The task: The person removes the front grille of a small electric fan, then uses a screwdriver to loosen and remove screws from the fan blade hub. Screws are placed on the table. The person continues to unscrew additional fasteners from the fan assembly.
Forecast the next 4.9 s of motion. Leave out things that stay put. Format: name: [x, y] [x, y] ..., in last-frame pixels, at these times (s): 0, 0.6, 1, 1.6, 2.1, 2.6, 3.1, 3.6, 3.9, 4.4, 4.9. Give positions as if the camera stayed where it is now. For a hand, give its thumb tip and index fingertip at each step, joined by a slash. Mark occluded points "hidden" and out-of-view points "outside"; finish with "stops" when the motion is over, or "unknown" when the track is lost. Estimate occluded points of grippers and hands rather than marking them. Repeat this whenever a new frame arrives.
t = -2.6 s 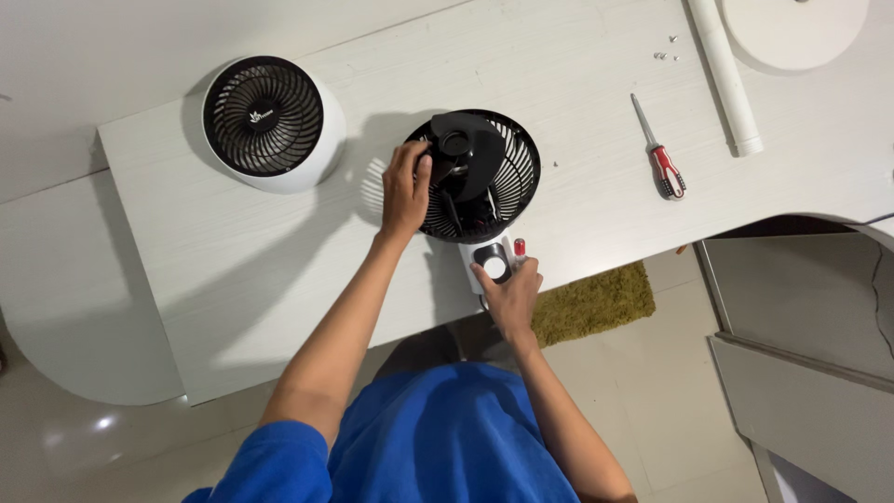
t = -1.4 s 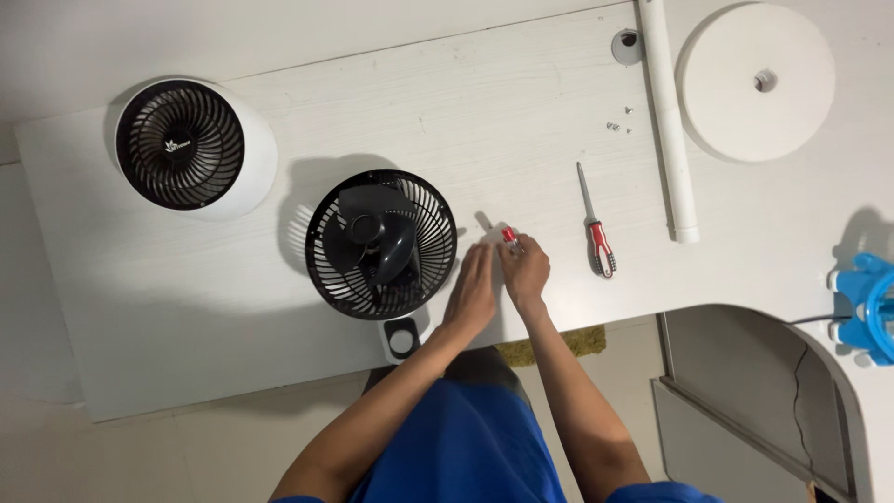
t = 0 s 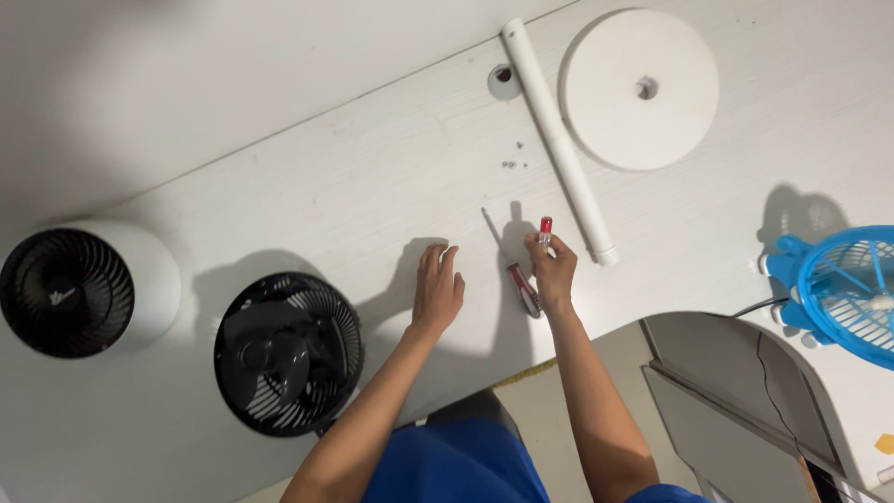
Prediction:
fan body with black blades, rear grille and white control base: [289, 355] [289, 355] [289, 355] [289, 355] [289, 355] [277, 352] [295, 349] [292, 356] [291, 362] [320, 347] [329, 348]
small clear-yellow screwdriver with red cap: [545, 235] [543, 169] [546, 171] [523, 266] [392, 345] [364, 354] [379, 367] [385, 367] [385, 353] [362, 342] [365, 338]
left hand: [458, 276]/[454, 249] [486, 230]/[486, 202] [488, 229]/[487, 200] [466, 279]/[467, 249] [340, 384]/[345, 365] [277, 375]/[268, 346] [294, 384]/[296, 363] [302, 398]/[308, 383] [311, 338]/[315, 320] [383, 294]/[377, 292] [392, 299]/[378, 302]
right hand: [529, 242]/[526, 240] [540, 171]/[545, 168] [539, 174]/[547, 166] [513, 269]/[518, 265] [375, 347]/[388, 350] [351, 361]/[362, 360] [364, 369]/[374, 373] [368, 369]/[382, 369] [380, 365]/[385, 359] [359, 361]/[365, 358] [361, 360]/[371, 354]

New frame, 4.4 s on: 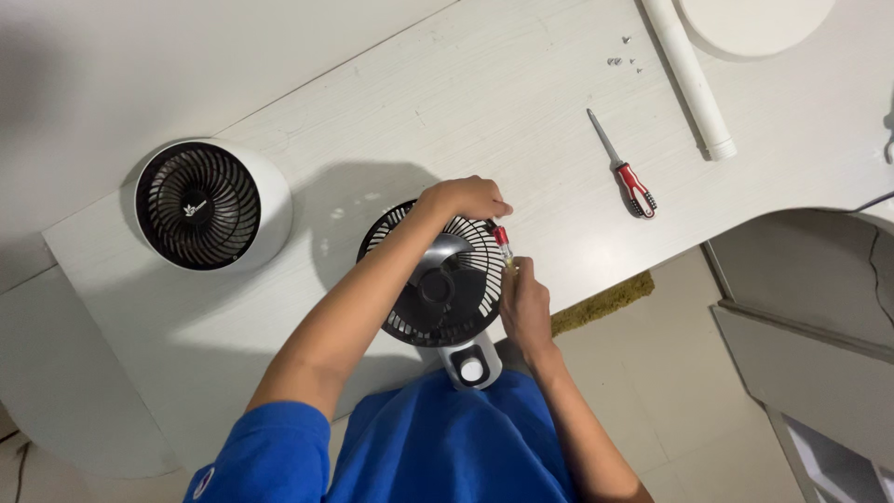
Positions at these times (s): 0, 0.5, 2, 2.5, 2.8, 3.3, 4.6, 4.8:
small clear-yellow screwdriver with red cap: [506, 251] [510, 245] [556, 229] [534, 263] [530, 263] [536, 266] [531, 214] [531, 214]
left hand: [510, 210]/[496, 214] [503, 227]/[493, 228] [503, 223]/[497, 237] [501, 225]/[494, 240] [503, 227]/[496, 242] [497, 221]/[494, 240] [535, 189]/[546, 165] [552, 199]/[552, 170]
right hand: [505, 270]/[510, 268] [509, 267]/[517, 261] [534, 240]/[525, 236] [513, 249]/[515, 241] [509, 251]/[510, 242] [515, 253]/[515, 246] [545, 220]/[563, 210] [575, 211]/[580, 199]

